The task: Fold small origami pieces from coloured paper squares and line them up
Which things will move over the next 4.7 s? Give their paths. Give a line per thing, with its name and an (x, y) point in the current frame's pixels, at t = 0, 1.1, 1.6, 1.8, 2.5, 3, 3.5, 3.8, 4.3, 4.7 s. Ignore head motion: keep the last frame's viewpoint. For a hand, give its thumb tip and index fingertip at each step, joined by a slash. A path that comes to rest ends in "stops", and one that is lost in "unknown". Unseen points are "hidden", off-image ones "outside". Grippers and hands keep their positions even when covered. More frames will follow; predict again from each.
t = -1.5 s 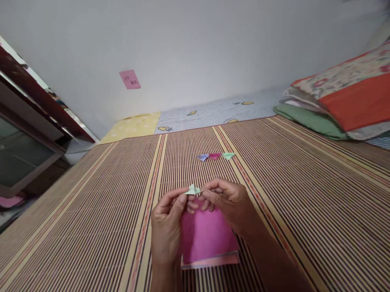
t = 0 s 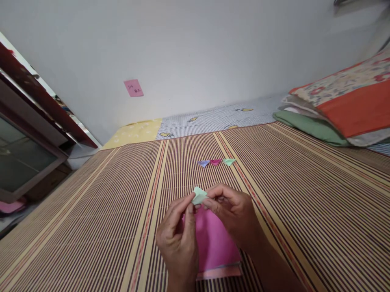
light green origami piece: (199, 195) (199, 199) (201, 201) (201, 202) (194, 202) (192, 201) (196, 202) (195, 203) (202, 200) (199, 202)
left hand: (191, 207)/(193, 195) (193, 206)/(195, 196) (197, 206)/(197, 198) (200, 203)/(198, 202) (187, 201)/(187, 205) (187, 201)/(185, 203) (191, 204)/(189, 204) (189, 202)/(188, 205) (199, 201)/(196, 200) (202, 204)/(205, 216)
right hand: (203, 200)/(204, 204) (202, 203)/(203, 210) (201, 199)/(200, 203) (203, 199)/(201, 209) (201, 203)/(198, 208) (203, 199)/(201, 208) (204, 196)/(205, 210) (205, 196)/(208, 213) (202, 198)/(203, 207) (202, 196)/(205, 208)

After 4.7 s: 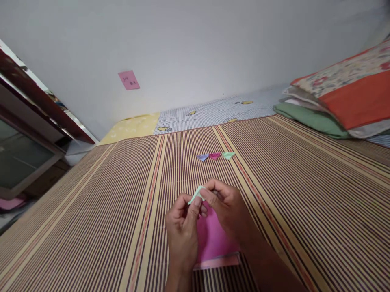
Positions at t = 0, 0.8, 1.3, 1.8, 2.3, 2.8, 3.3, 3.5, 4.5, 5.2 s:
light green origami piece: (196, 195) (199, 201) (196, 201) (201, 204) (195, 201) (198, 199) (195, 194) (193, 196) (192, 195) (209, 202)
left hand: (199, 197)/(203, 209) (202, 199)/(204, 213) (195, 198)/(196, 205) (200, 200)/(199, 211) (192, 195)/(192, 200) (192, 193)/(193, 188) (197, 195)/(190, 197) (194, 195)/(189, 196) (199, 197)/(190, 190) (205, 197)/(214, 211)
right hand: (200, 189)/(202, 201) (202, 192)/(204, 205) (198, 200)/(208, 213) (204, 192)/(216, 209) (196, 205)/(205, 214) (200, 198)/(202, 204) (201, 196)/(197, 196) (201, 196)/(194, 196) (200, 194)/(196, 197) (205, 191)/(208, 200)

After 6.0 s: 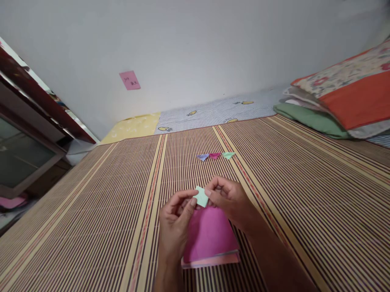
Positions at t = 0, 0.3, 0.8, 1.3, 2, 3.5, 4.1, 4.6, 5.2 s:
light green origami piece: (202, 197) (200, 200) (196, 198) (196, 197) (194, 193) (195, 194) (198, 194) (198, 196) (196, 199)
left hand: (198, 198)/(196, 193) (201, 206)/(197, 199) (195, 206)/(194, 201) (192, 200)/(194, 196) (196, 202)/(191, 194) (196, 196)/(190, 188) (197, 195)/(193, 188) (199, 195)/(193, 187) (194, 195)/(194, 201)
right hand: (205, 191)/(208, 195) (204, 195)/(205, 194) (202, 206)/(200, 196) (199, 198)/(199, 199) (198, 198)/(198, 198) (201, 194)/(202, 198) (200, 194)/(203, 191) (201, 197)/(208, 196) (199, 198)/(202, 206)

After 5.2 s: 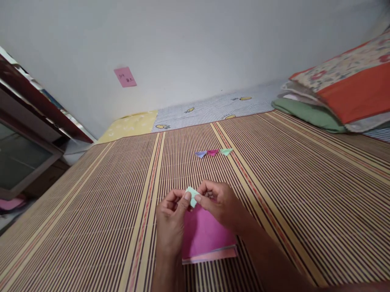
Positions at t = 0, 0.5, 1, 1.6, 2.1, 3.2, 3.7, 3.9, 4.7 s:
light green origami piece: (193, 196) (199, 200) (190, 189) (188, 194) (187, 192) (188, 187) (189, 187) stops
left hand: (190, 192)/(191, 198) (199, 197)/(198, 204) (191, 193)/(186, 194) (192, 195)/(194, 192) (187, 192)/(183, 188) (189, 190)/(182, 185) (189, 192)/(186, 191) (192, 191)/(189, 190) (190, 191)/(190, 196)
right hand: (195, 196)/(198, 203) (202, 198)/(207, 202) (196, 196)/(201, 198) (197, 196)/(197, 199) (197, 192)/(197, 196) (195, 189)/(194, 195) (196, 191)/(196, 194) (195, 190)/(197, 192) (196, 189)/(199, 198)

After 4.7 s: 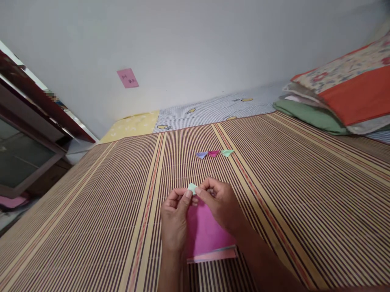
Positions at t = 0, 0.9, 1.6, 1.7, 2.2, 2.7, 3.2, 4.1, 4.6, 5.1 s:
light green origami piece: (192, 189) (191, 190) (193, 199) (193, 202) (193, 198) (194, 193) (194, 195) (189, 192) (195, 193) (191, 194)
left hand: (190, 191)/(191, 196) (190, 191)/(192, 206) (192, 196)/(189, 197) (192, 195)/(190, 196) (186, 191)/(186, 197) (182, 192)/(180, 199) (186, 193)/(183, 191) (189, 194)/(193, 193) (193, 193)/(195, 192) (199, 194)/(192, 190)
right hand: (196, 189)/(199, 198) (196, 190)/(201, 201) (196, 194)/(195, 198) (195, 195)/(195, 200) (198, 190)/(196, 199) (203, 184)/(201, 188) (200, 187)/(198, 191) (199, 189)/(197, 192) (205, 192)/(203, 193) (203, 191)/(201, 196)

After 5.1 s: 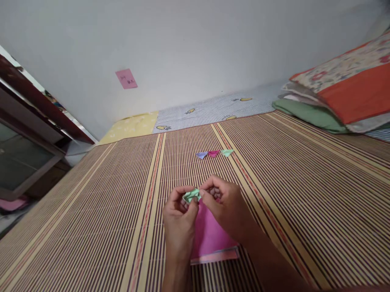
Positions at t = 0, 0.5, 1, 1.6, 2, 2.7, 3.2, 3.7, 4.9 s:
light green origami piece: (192, 195) (194, 196) (201, 196) (197, 197) (196, 198) (199, 200) (199, 197) (200, 194) (206, 160)
left hand: (199, 195)/(193, 191) (198, 196)/(193, 191) (195, 193)/(196, 194) (195, 194)/(195, 199) (194, 195)/(195, 201) (200, 201)/(203, 203) (196, 196)/(202, 200) (200, 196)/(204, 190) (182, 187)/(182, 183)
right hand: (204, 192)/(202, 197) (203, 198)/(196, 197) (203, 195)/(203, 202) (204, 198)/(202, 204) (203, 199)/(201, 206) (204, 197)/(204, 202) (210, 193)/(209, 195) (211, 188)/(213, 193) (208, 155)/(212, 152)

